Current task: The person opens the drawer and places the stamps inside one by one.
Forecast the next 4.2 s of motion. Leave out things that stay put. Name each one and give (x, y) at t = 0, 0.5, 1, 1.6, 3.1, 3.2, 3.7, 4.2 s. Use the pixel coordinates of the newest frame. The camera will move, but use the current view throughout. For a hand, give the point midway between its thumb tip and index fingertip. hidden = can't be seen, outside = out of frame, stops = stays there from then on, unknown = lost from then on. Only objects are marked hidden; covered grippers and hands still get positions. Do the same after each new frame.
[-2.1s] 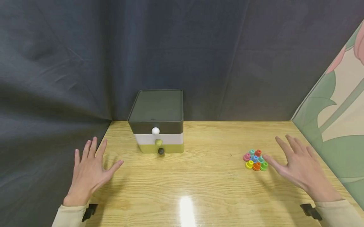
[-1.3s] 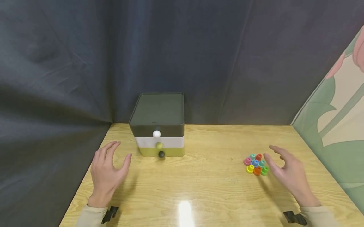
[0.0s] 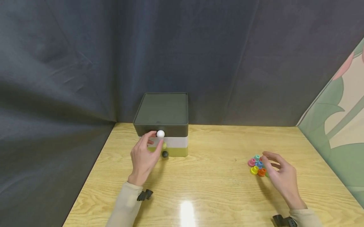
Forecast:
dark green drawer with white knob: (162, 131) (161, 131) (161, 133) (160, 140) (160, 148) stops
left hand: (164, 137) (165, 136) (164, 139) (163, 149) (130, 136) (132, 137) (136, 138) (135, 139)
right hand: (267, 156) (267, 156) (266, 156) (267, 156) (276, 158) (277, 158) (276, 164) (275, 168)

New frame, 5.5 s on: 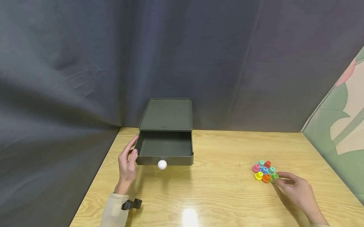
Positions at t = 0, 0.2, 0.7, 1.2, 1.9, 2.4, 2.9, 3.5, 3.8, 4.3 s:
green stamp: (274, 178) (275, 178) (277, 174) (272, 169) (264, 162) (255, 156) (240, 151) (228, 148) (222, 146) (210, 137)
right hand: (279, 176) (281, 176) (283, 172) (277, 168) (269, 160) (260, 154) (245, 150) (234, 148) (228, 145) (216, 137)

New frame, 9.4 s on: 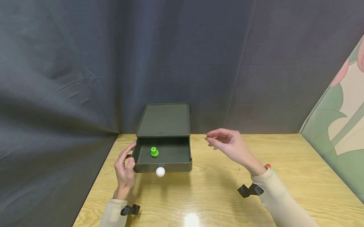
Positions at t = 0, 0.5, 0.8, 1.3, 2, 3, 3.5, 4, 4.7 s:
orange stamp: hidden (266, 183) (266, 183) (266, 183) (266, 183) (266, 182) (267, 182) (269, 176) (262, 169)
right hand: (211, 140) (233, 147) (251, 151) (270, 164) (273, 173) (272, 182) (273, 181) (274, 175) (267, 167)

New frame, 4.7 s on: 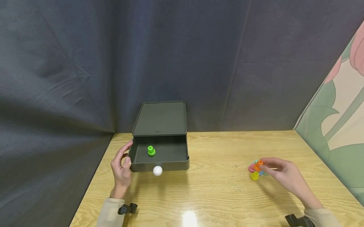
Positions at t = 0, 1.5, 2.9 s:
orange stamp: (258, 166) (232, 150) (203, 137)
right hand: (263, 164) (237, 148) (207, 136)

